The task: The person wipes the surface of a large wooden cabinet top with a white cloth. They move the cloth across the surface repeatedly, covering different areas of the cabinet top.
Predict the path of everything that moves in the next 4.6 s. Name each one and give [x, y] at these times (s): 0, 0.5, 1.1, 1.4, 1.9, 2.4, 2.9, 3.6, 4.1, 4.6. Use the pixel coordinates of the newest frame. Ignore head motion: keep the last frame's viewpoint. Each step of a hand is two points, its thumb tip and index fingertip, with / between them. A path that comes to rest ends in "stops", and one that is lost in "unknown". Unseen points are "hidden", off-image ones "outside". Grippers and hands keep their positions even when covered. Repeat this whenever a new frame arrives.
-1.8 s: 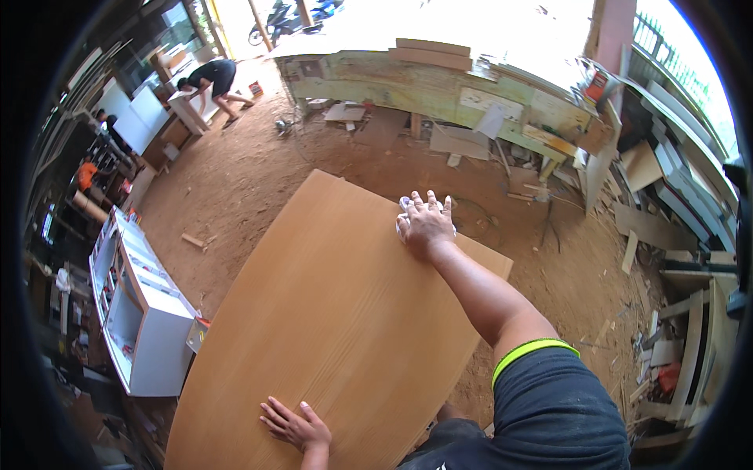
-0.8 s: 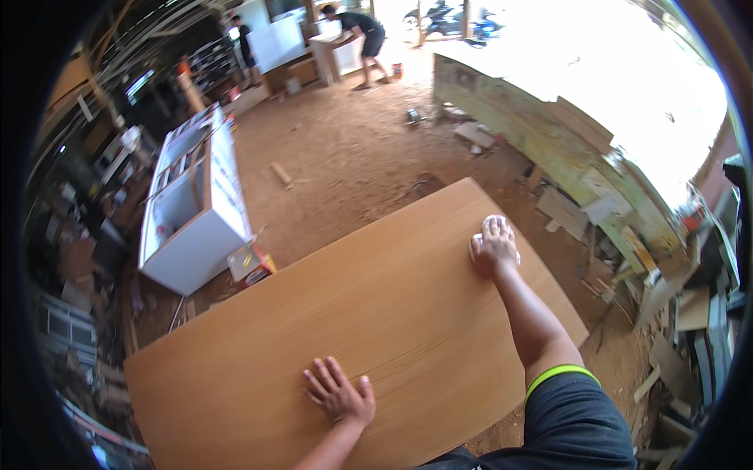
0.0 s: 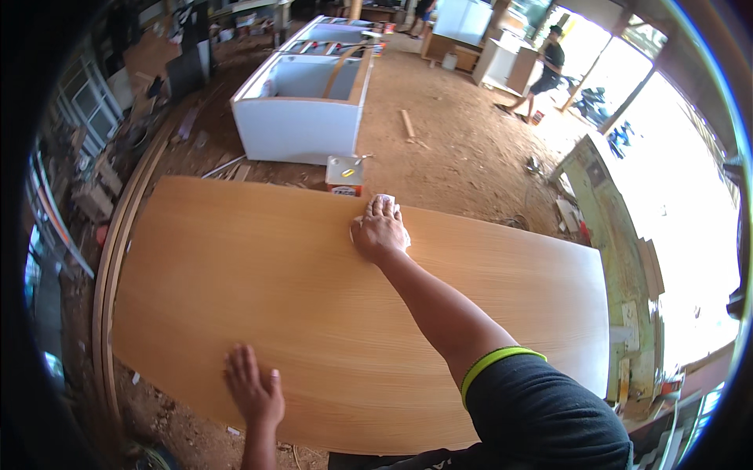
white cloth: [384, 217] [200, 260] [421, 273] [558, 301] [553, 325] [408, 351] [196, 315] [221, 352] [492, 393] [489, 396]
left hand: [279, 371]/[249, 346] [257, 375]/[226, 351] [222, 386]/[193, 390] [207, 386]/[224, 387] [239, 392]/[253, 384] [310, 405]/[321, 403] [244, 384]/[257, 385] [225, 407]/[242, 386] [277, 399]/[286, 380] [283, 397]/[293, 381]
right hand: [358, 221]/[376, 199] [180, 275]/[188, 245] [400, 281]/[410, 254] [549, 297]/[559, 285] [542, 328]/[553, 312] [393, 369]/[395, 331] [194, 332]/[185, 302] [214, 382]/[198, 350] [481, 416]/[478, 390] [478, 422]/[469, 399]

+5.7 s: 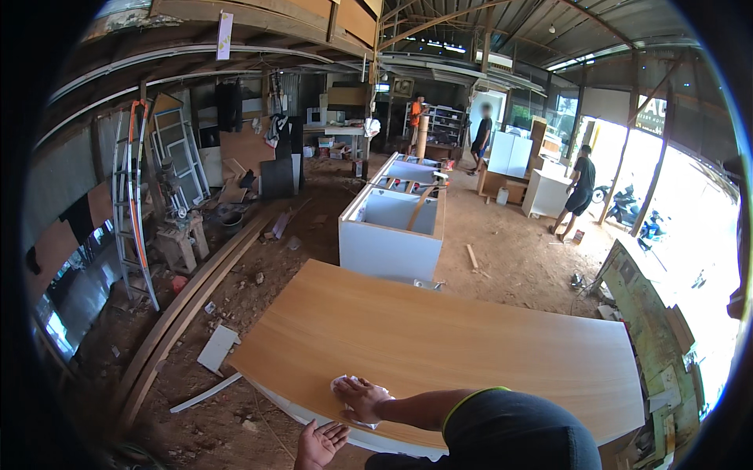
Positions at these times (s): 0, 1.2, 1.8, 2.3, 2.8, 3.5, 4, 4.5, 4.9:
white cloth: [351, 391] [287, 378] [294, 348] [307, 305] [326, 283] [303, 354] [305, 365] [343, 310] [391, 305]
left hand: [313, 419]/[337, 422] [249, 393]/[247, 391] [274, 387]/[281, 391] [256, 397]/[257, 397] [249, 399]/[254, 397] [279, 385]/[283, 377] [284, 384]/[287, 375] [257, 366]/[257, 361] [249, 366]/[247, 362]
right hand: [343, 413]/[336, 387] [266, 392]/[274, 368] [272, 350]/[291, 336] [288, 304]/[307, 293] [305, 280]/[322, 272] [286, 351]/[309, 342] [287, 360]/[310, 351] [327, 304]/[347, 296] [375, 296]/[394, 292]

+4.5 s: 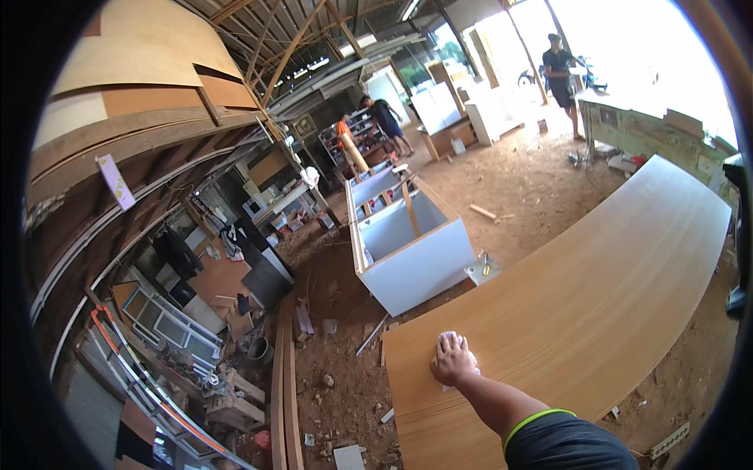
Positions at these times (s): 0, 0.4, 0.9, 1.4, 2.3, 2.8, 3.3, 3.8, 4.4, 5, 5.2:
white cloth: [452, 351] [486, 309] [556, 350] [452, 423] [591, 263] [584, 325] [460, 445] [596, 317] [670, 259] [604, 358] [563, 398]
left hand: [417, 465]/[410, 460] outside/[403, 468] [440, 446]/[436, 447] [446, 442]/[442, 447] [391, 469]/outside [413, 457]/[415, 465] [431, 450]/[433, 457] [399, 460]/[384, 456] [504, 411]/[474, 396] [524, 401]/[505, 380] [513, 413]/[499, 392]
right hand: [433, 360]/[443, 337] [467, 314]/[478, 295] [537, 351]/[557, 330] [433, 437]/[440, 412] [577, 266]/[587, 251] [565, 332]/[582, 307] [442, 461]/[445, 439] [582, 323]/[591, 302] [661, 255]/[671, 245] [585, 367]/[602, 341] [540, 410]/[555, 382]

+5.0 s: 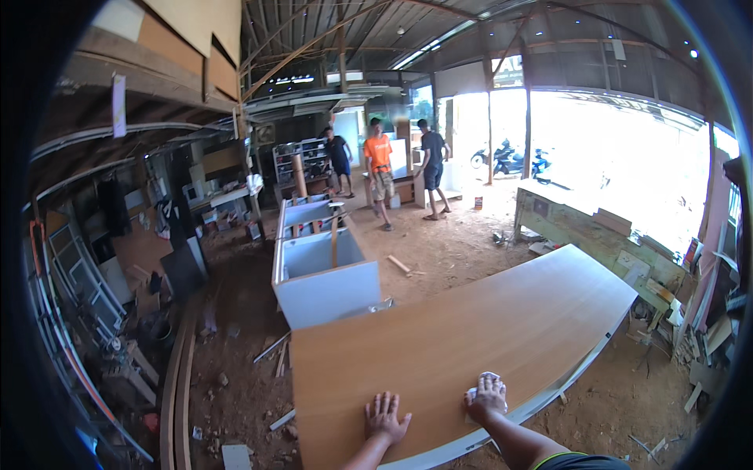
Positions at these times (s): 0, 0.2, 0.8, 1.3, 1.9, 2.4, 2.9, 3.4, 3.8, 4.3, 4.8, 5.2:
white cloth: [487, 390] [446, 416] [469, 385] [570, 326] [593, 325] [542, 367] [562, 366] [570, 366] [573, 369] [573, 369] [582, 348] [588, 343]
left hand: [409, 414]/[393, 394] [399, 423]/[387, 403] [363, 435]/[350, 415] [342, 441]/[310, 435] [412, 442]/[384, 426] [459, 401]/[447, 378] [450, 395]/[443, 375] [450, 404]/[444, 381] [448, 406]/[442, 383] [447, 407]/[443, 382] [445, 410]/[440, 386] [445, 408]/[437, 386]
right hand: [468, 395]/[485, 376] [424, 423]/[438, 402] [451, 389]/[466, 370] [557, 324]/[570, 317] [582, 322]/[594, 315] [525, 369]/[535, 356] [552, 361]/[561, 357] [568, 351]/[570, 350] [570, 354]/[569, 356] [569, 352]/[570, 356] [576, 335]/[578, 340] [579, 331]/[582, 333]

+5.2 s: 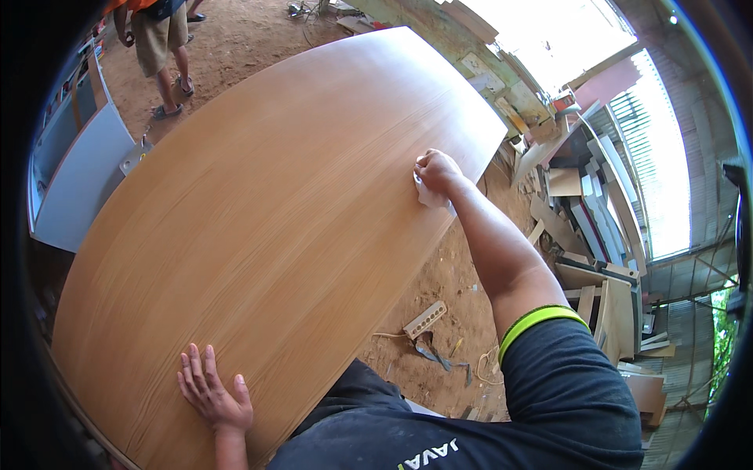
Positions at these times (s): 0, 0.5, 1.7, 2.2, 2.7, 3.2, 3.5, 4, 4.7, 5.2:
white cloth: [429, 192] [425, 195] [378, 282] [403, 232] [413, 155] [412, 135] [355, 201] [258, 300] [393, 114] [425, 96]
left hand: [235, 376]/[204, 349] [233, 375]/[204, 346] [246, 347]/[216, 317] [239, 353]/[210, 324] [219, 375]/[190, 347] [219, 376]/[188, 350] [218, 361]/[190, 335] [203, 356]/[172, 335] [203, 368]/[176, 388] [294, 271]/[248, 264]
right hand: [415, 170]/[419, 171] [412, 173]/[412, 174] [362, 268]/[378, 254] [391, 220]/[400, 203] [400, 145]/[406, 132] [388, 131]/[402, 116] [322, 218]/[336, 184] [246, 333]/[230, 299] [376, 116]/[379, 101] [409, 87]/[420, 79]

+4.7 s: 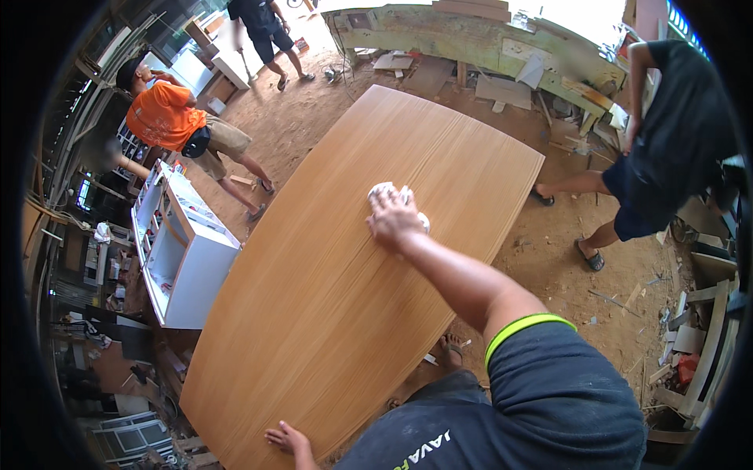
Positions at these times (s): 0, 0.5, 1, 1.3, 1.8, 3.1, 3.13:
white cloth: [393, 203] [437, 151] [394, 318] [471, 365] [451, 334] [616, 270] [619, 265]
left hand: [280, 421]/[263, 429] [327, 371]/[292, 368] [336, 350]/[301, 346] [343, 343]/[307, 337] [330, 345]/[296, 339] [468, 179]/[435, 165] [464, 172]/[431, 160]
right hand: [369, 220]/[374, 195] [410, 154]/[422, 133] [377, 333]/[368, 314] [466, 339]/[485, 316] [447, 309]/[456, 289] [606, 257]/[607, 260] [613, 249]/[613, 252]

